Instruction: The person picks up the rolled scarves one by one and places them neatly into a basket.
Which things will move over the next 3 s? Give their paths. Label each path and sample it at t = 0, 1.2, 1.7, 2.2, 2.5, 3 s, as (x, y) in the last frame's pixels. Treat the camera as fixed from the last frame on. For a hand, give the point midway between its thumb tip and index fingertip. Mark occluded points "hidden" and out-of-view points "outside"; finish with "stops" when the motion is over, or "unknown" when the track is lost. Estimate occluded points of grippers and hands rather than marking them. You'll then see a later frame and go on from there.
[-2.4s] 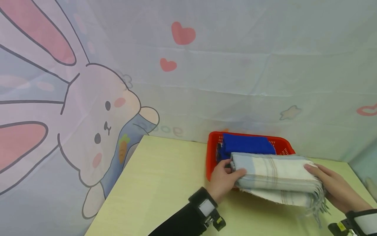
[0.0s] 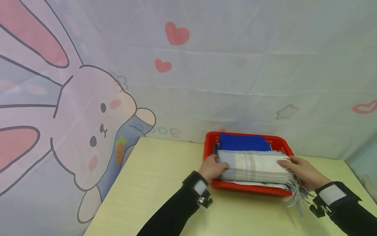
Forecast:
right hand: (281, 155) (275, 159) (274, 162) (278, 160) (279, 158) (281, 154)

